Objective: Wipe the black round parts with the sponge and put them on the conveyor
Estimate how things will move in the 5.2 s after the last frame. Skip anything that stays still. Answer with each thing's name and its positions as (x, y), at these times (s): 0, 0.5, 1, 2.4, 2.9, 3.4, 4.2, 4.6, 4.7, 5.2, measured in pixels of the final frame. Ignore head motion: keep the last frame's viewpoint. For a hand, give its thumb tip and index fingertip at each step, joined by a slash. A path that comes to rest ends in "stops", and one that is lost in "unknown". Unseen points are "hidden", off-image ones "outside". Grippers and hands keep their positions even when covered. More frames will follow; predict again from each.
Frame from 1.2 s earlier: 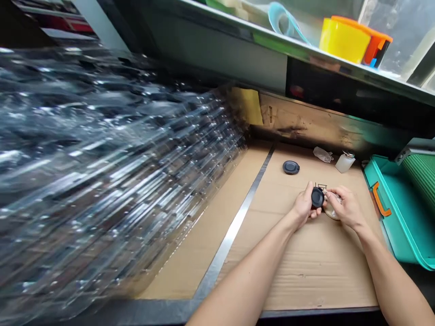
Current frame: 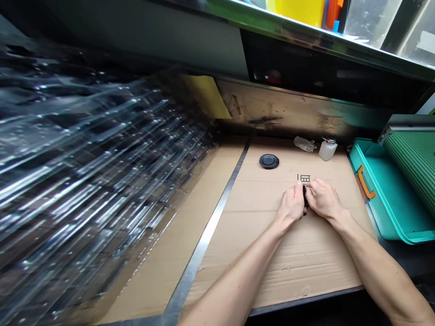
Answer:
black round part: (304, 196) (306, 198) (291, 186) (269, 163) hidden hidden (297, 308) (297, 317) (297, 320) (294, 307)
cream half-round sponge: (321, 199) (321, 199) (321, 199) (307, 183) (317, 180) stops
small white cloth: (307, 185) (308, 186) (333, 178) (346, 186) stops
left hand: (301, 179)/(308, 202) (302, 180)/(309, 200) (285, 177)/(301, 181) (279, 154)/(267, 158) unknown
right hand: (308, 187)/(306, 190) (307, 186)/(304, 188) (330, 175)/(327, 176) (304, 188)/(304, 183) (325, 221)/(325, 211) (416, 269)/(412, 264) outside outside outside outside

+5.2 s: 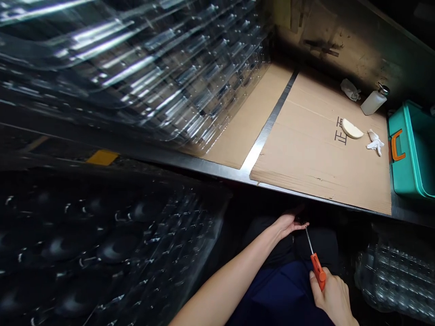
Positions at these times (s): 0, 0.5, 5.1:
orange air blow gun: (317, 270) (324, 271) outside
left hand: (306, 207)/(307, 211) (308, 217)/(306, 211) outside
right hand: (315, 274)/(317, 281) (316, 271)/(316, 280) (343, 139)/(342, 137)

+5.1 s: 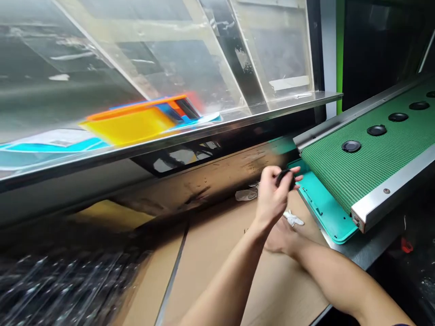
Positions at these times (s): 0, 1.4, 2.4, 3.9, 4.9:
black round part: (285, 179) hidden (241, 240) (242, 241) (237, 243)
cream half-round sponge: hidden (238, 248) (249, 232) (260, 222) (268, 230)
small white cloth: (294, 219) (294, 219) (294, 219) (294, 219) (270, 216)
left hand: (291, 173)/(282, 176) (235, 235)/(243, 223) (234, 234)/(243, 223) (228, 237)/(240, 227) (222, 233)/(239, 233)
right hand: (260, 236)/(261, 231) (241, 246)/(236, 239) (248, 243)/(249, 226) (260, 222)/(261, 214) (272, 212)/(276, 214)

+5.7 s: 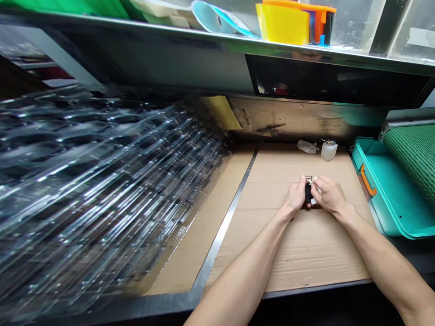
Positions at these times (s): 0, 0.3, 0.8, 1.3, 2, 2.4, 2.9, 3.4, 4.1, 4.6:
black round part: (308, 192) (308, 192) (307, 194) (306, 191) (301, 184) (267, 226) (264, 225) stops
black round part: outside outside outside outside outside outside outside (335, 174) (302, 184) (302, 186)
cream half-round sponge: hidden hidden hidden hidden (316, 183) (312, 183) hidden hidden (309, 183) (307, 179)
small white cloth: (314, 187) (314, 186) (311, 189) (315, 186) (340, 179) stops
left hand: (307, 175)/(314, 194) (307, 175)/(314, 193) (305, 174)/(313, 193) (305, 174)/(313, 184) (311, 183)/(306, 174) (279, 207)/(273, 214) (434, 157)/(417, 147) (340, 166)/(333, 158) (303, 172)/(308, 173) (298, 176)/(306, 175)
right hand: (313, 185)/(313, 190) (313, 186)/(313, 191) (312, 185)/(312, 190) (319, 182)/(319, 187) (317, 185)/(320, 184) (309, 194)/(306, 187) (303, 200)/(304, 193) unknown

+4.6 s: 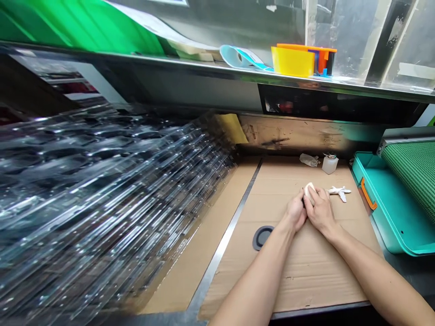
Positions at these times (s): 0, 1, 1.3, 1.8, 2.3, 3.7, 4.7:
black round part: (304, 198) (307, 194) (307, 197) (304, 196) (307, 196) (298, 194) (297, 189)
cream half-round sponge: (309, 191) (310, 187) (313, 188) (316, 198) (312, 209) (318, 197) (315, 201)
left hand: (300, 188)/(308, 187) (304, 186)/(311, 187) (302, 187)/(309, 188) (298, 187)/(307, 186) (304, 189)/(313, 190) (290, 188)/(301, 184) (288, 181)/(302, 179)
right hand: (305, 201)/(304, 189) (308, 199)/(306, 190) (308, 201)/(307, 190) (311, 205)/(314, 191) (311, 204)/(309, 201) (321, 193)/(320, 190) (316, 196)/(317, 198)

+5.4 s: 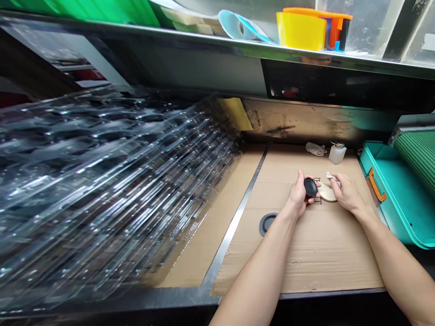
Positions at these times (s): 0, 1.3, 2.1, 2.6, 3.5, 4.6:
black round part: (310, 187) (319, 199) (320, 200) (317, 197) (317, 192) (323, 198)
small white cloth: (332, 178) (321, 186) stops
left hand: (302, 168)/(314, 177) (316, 188)/(323, 201) (317, 189)/(323, 202) (315, 186)/(324, 194) (312, 181)/(326, 188) (320, 180)/(327, 197)
right hand: (332, 180)/(328, 178) (323, 191)/(323, 195) (324, 192)/(323, 196) (325, 189)/(322, 190) (326, 186)/(324, 187) (327, 189)/(326, 194)

